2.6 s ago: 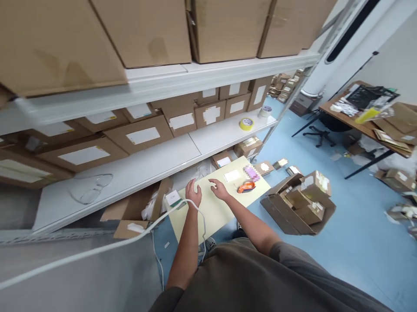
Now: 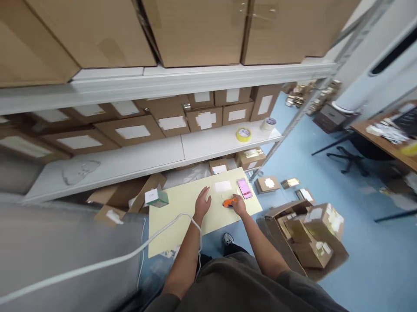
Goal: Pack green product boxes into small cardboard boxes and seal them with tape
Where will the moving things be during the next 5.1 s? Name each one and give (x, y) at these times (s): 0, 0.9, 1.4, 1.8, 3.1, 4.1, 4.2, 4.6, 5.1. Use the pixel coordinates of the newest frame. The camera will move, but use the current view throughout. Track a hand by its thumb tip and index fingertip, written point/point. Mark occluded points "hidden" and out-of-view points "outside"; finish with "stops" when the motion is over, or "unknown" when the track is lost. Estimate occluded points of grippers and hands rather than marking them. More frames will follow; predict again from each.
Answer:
small brown cardboard box: hidden hidden hidden hidden hidden (156, 267) (170, 233) (178, 206) (196, 210)
left hand: (209, 196)/(210, 188) outside outside unknown
right hand: (233, 201)/(231, 195) (142, 310)/(131, 300) outside unknown

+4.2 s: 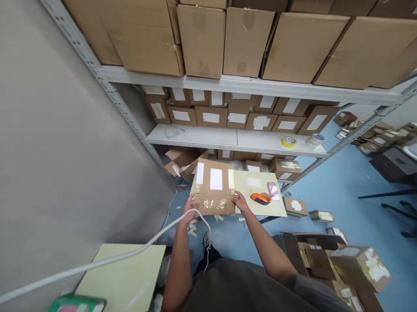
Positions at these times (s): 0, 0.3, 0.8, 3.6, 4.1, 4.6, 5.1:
small brown cardboard box: (214, 186) (220, 175) (232, 184) (226, 186) (227, 188) (229, 190) (226, 186)
orange tape dispenser: (261, 198) (261, 198) (261, 198) hidden (255, 196) (233, 189) (236, 188)
left hand: (201, 202)/(197, 192) (223, 187)/(220, 180) (222, 175)/(219, 162) (223, 179)/(217, 174) (222, 180)/(216, 175) (225, 181)/(219, 177) (228, 173)/(230, 181)
right hand: (232, 200)/(231, 191) (224, 204)/(224, 190) (243, 202)/(241, 195) unknown

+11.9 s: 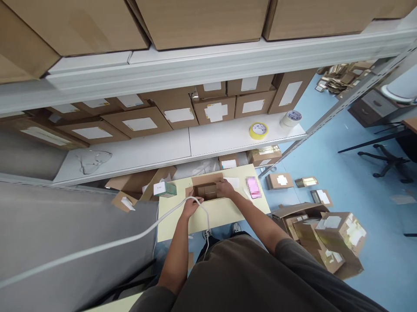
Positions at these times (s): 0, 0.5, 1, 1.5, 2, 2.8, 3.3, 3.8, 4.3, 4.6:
small brown cardboard box: (207, 188) (205, 190) (202, 193) (202, 192) (204, 194) (159, 283) outside outside outside outside
left hand: (205, 200)/(201, 201) (197, 205)/(198, 205) (194, 208)/(194, 209) (196, 208)/(197, 205) (196, 209)/(198, 208) outside/(167, 311) outside outside outside unknown
right hand: (218, 191)/(214, 183) (219, 190)/(215, 177) (220, 191)/(214, 182) (218, 192)/(213, 177) (217, 191)/(212, 178) (148, 263)/(138, 261) outside outside outside outside

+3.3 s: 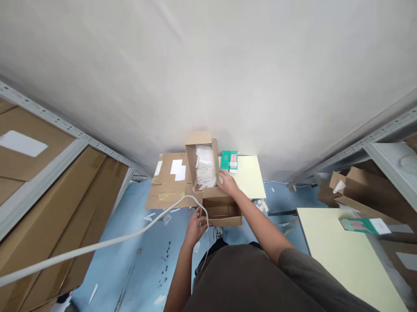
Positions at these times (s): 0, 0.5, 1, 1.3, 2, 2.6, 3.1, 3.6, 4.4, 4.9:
small brown cardboard box: (221, 209) (213, 205) (219, 207) (257, 224) (382, 279) (385, 279) (380, 281) stops
green product box: (364, 226) (364, 226) (364, 226) (364, 226) (364, 226) (364, 226) (358, 212) (374, 219) outside outside
handful of white paper padding: hidden (205, 175) (210, 172) (255, 184) (353, 262) (363, 264) (369, 276) stops
left hand: (209, 223)/(210, 221) (201, 220)/(201, 216) (205, 221)/(206, 218) unknown
right hand: (218, 182)/(215, 173) (203, 175)/(202, 173) (209, 170)/(204, 169) (262, 186)/(257, 185) (387, 294)/(389, 278) (399, 269)/(413, 269) (366, 214)/(371, 211) (385, 232)/(394, 228) outside outside

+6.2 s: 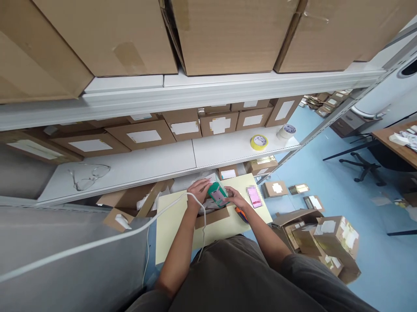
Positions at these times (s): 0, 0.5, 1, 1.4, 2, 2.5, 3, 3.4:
small brown cardboard box: (212, 211) (212, 211) (212, 211) (212, 211) (210, 206) (207, 202) (200, 204) (201, 203)
green product box: (217, 192) (216, 191) (218, 190) (208, 196) (209, 204) (207, 203) (200, 204) (201, 203)
left hand: (210, 183)/(211, 183) (207, 185)/(208, 186) (205, 189)/(204, 188) (196, 201)/(196, 196) (202, 211)/(195, 202) (199, 219)/(200, 218) (194, 222)/(193, 210) (192, 222)/(193, 206)
right hand: (223, 201)/(223, 189) (223, 201)/(221, 189) (224, 199)/(224, 186) (217, 203)/(215, 188) (217, 208)/(216, 195) (224, 210)/(224, 194) (217, 210)/(218, 196) (213, 217)/(216, 198)

